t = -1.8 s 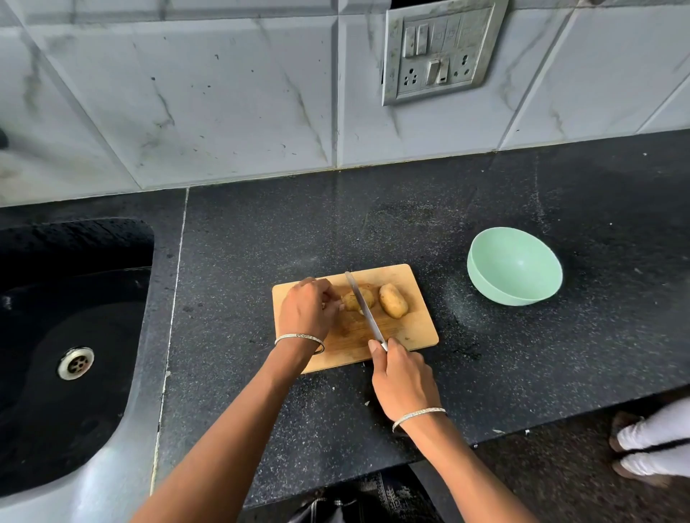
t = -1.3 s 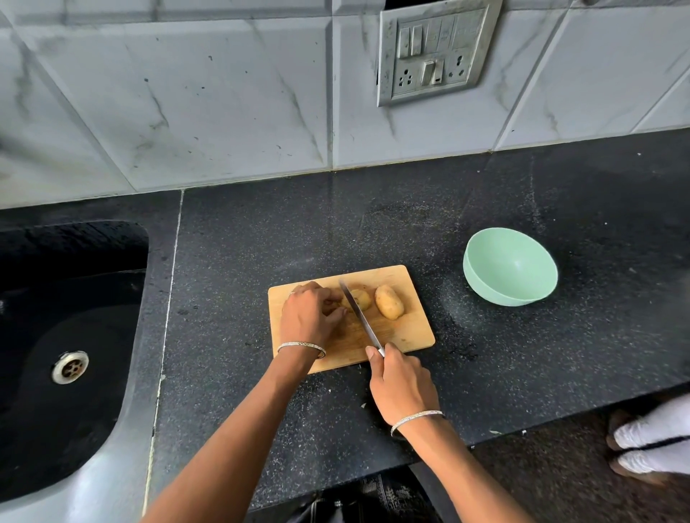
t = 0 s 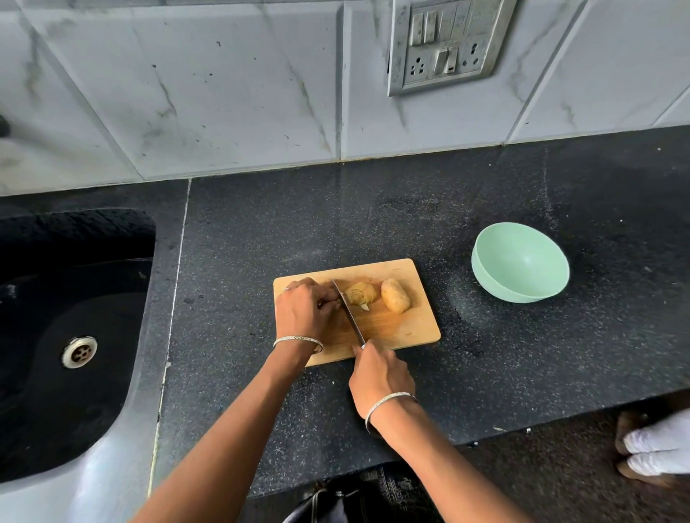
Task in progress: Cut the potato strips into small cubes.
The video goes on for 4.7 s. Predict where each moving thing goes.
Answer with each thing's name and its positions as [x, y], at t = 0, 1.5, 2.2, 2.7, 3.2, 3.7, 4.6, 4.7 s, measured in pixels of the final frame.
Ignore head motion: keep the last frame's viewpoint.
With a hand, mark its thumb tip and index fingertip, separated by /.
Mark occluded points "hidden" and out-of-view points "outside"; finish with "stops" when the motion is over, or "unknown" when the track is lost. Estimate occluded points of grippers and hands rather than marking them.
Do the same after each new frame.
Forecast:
steel kitchen knife: [351, 318] [355, 324] [376, 308] [374, 311] [375, 312] [374, 311] [363, 318] [363, 317]
left hand: [336, 303]/[337, 295] [333, 297]/[330, 291] [356, 298]/[349, 286] [352, 301]/[347, 290] stops
right hand: [358, 343]/[365, 352] [359, 344]/[369, 364] [381, 331]/[388, 350] [381, 335]/[389, 355] [382, 336]/[389, 356] [382, 334]/[389, 353] [367, 345]/[374, 357] [367, 344]/[374, 355]

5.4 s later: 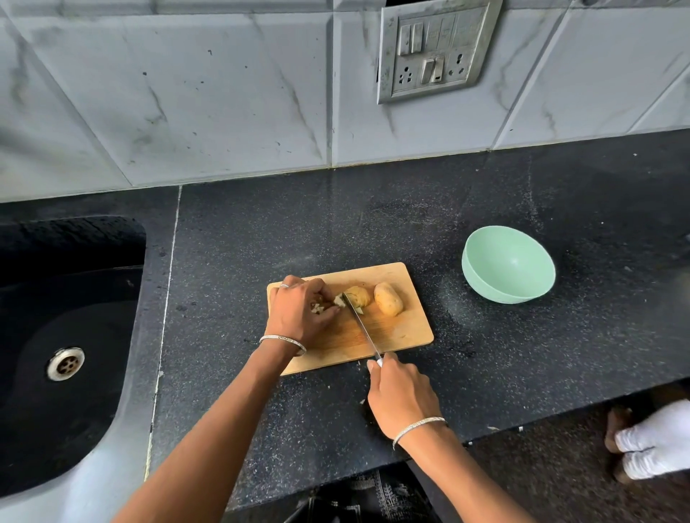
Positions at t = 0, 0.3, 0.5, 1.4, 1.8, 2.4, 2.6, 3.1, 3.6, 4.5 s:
steel kitchen knife: [363, 329] [357, 320] [354, 319] [355, 315] [348, 317] [346, 321] [344, 318] [347, 326] [359, 321] [341, 327]
pale potato strip: [340, 301] [336, 304] [336, 303] [335, 304] [336, 303] [335, 305] [334, 304] [335, 303] [337, 304] [326, 313]
left hand: [339, 308]/[330, 300] [340, 308]/[326, 298] [339, 308]/[327, 300] [340, 312]/[328, 295] [333, 309]/[330, 298] [336, 310]/[332, 301] [335, 309]/[332, 300] [335, 306]/[331, 299] [331, 305]/[324, 304] [320, 300]/[321, 289]
right hand: [374, 356]/[380, 366] [364, 346]/[372, 357] [363, 345]/[370, 357] [360, 342]/[367, 356] [354, 344]/[364, 359] [352, 343]/[363, 360] [351, 344]/[361, 354] [352, 351]/[360, 366] [367, 346]/[377, 362] [350, 352]/[359, 368]

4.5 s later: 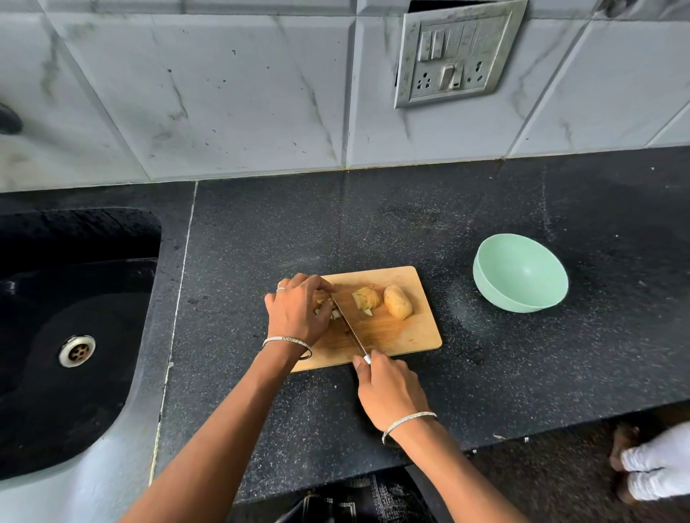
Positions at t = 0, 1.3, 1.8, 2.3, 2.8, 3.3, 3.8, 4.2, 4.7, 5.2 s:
steel kitchen knife: [350, 328] [381, 317] [380, 316] [377, 315] [375, 321] [372, 317] [381, 340] [390, 325] [375, 319] [372, 326]
left hand: [330, 300]/[332, 289] [365, 301]/[357, 287] [364, 304]/[355, 294] [360, 305]/[349, 287] [362, 305]/[358, 291] [362, 304]/[356, 292] [363, 304]/[354, 292] [361, 304]/[358, 290] [355, 309]/[347, 296] [355, 307]/[344, 288]
right hand: [358, 353]/[367, 369] [384, 338]/[391, 365] [386, 338]/[393, 366] [382, 339]/[389, 361] [376, 346]/[383, 365] [375, 337]/[380, 357] [391, 369]/[394, 386] [398, 352]/[403, 372] [380, 347]/[389, 365] [378, 351]/[387, 367]

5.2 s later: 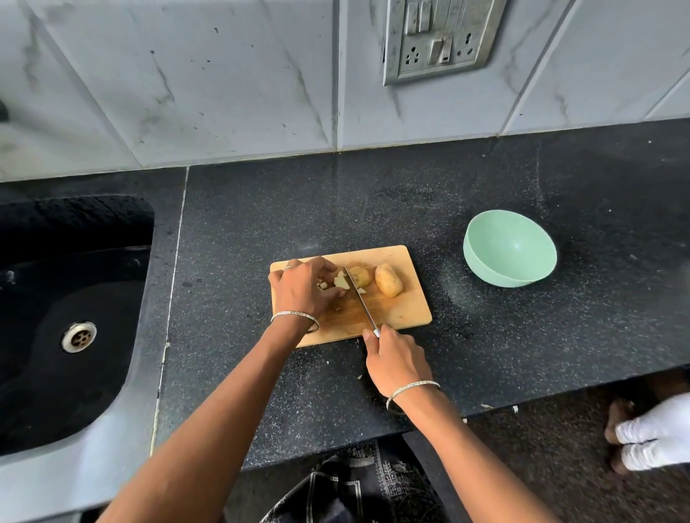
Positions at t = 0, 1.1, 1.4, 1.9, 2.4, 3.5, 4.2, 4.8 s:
steel kitchen knife: [362, 303] [354, 300] [354, 299] [353, 299] [349, 296] [350, 303] [356, 318] [355, 305]
left hand: [346, 286]/[335, 267] [342, 286]/[338, 270] [343, 286]/[340, 273] [342, 286]/[339, 274] [340, 285]/[336, 276] [336, 287]/[336, 278] [330, 277]/[330, 275] [324, 271]/[324, 268]
right hand: [368, 327]/[377, 343] [359, 321]/[367, 345] [359, 322]/[364, 344] [358, 320]/[363, 342] [353, 314]/[360, 338] [355, 323]/[362, 342] [371, 340]/[378, 362] [361, 326]/[369, 346]

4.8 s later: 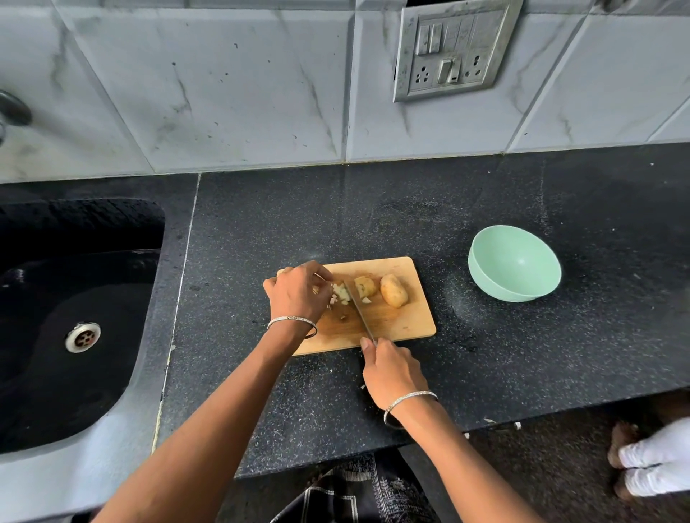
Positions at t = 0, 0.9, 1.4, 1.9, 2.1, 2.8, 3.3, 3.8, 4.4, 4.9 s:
steel kitchen knife: [360, 314] [384, 295] [377, 299] [377, 300] [376, 300] [374, 298] [363, 304] [362, 303] [371, 322] [358, 303]
left hand: [330, 279]/[330, 277] [347, 281]/[342, 268] [365, 288]/[357, 279] [366, 288]/[359, 277] [366, 288]/[359, 279] [358, 294]/[351, 271] [355, 292]/[348, 276] [354, 294]/[347, 282] [357, 293]/[349, 280] [347, 294]/[339, 281]
right hand: [365, 336]/[373, 356] [387, 316]/[391, 341] [384, 322]/[388, 348] [384, 322]/[388, 349] [384, 322]/[386, 348] [380, 320]/[381, 345] [369, 326]/[374, 349] [366, 323]/[371, 348] [381, 346]/[386, 368] [364, 323]/[371, 350]

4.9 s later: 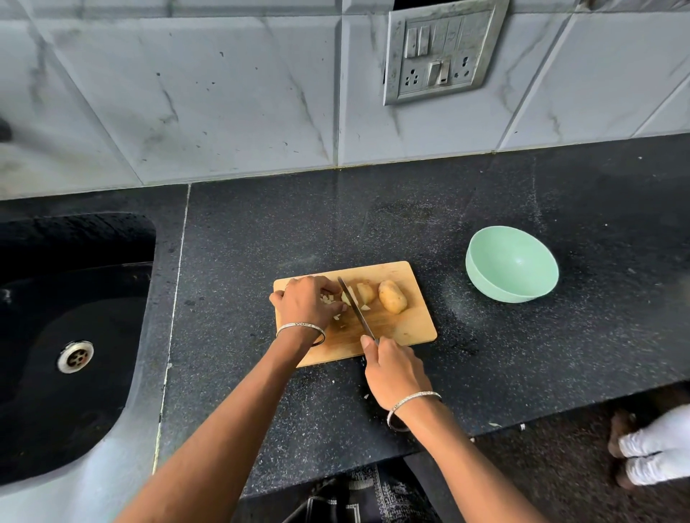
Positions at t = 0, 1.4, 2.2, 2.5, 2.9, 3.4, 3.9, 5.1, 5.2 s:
steel kitchen knife: [358, 312] [359, 321] [358, 321] [358, 314] [388, 299] [400, 305] [380, 310] [377, 326] [377, 325]
left hand: [346, 302]/[338, 289] [343, 300]/[342, 296] [329, 289]/[330, 285] [338, 289]/[333, 283] [339, 289]/[335, 282] [371, 305]/[355, 294] [349, 299]/[347, 301] [342, 297]/[336, 295] [343, 299]/[340, 296]
right hand: [365, 332]/[373, 359] [366, 343]/[373, 361] [366, 344]/[374, 364] [366, 337]/[375, 355] [392, 322]/[396, 348] [403, 329]/[405, 352] [388, 337]/[397, 361] [389, 351]/[397, 370] [387, 348]/[395, 367]

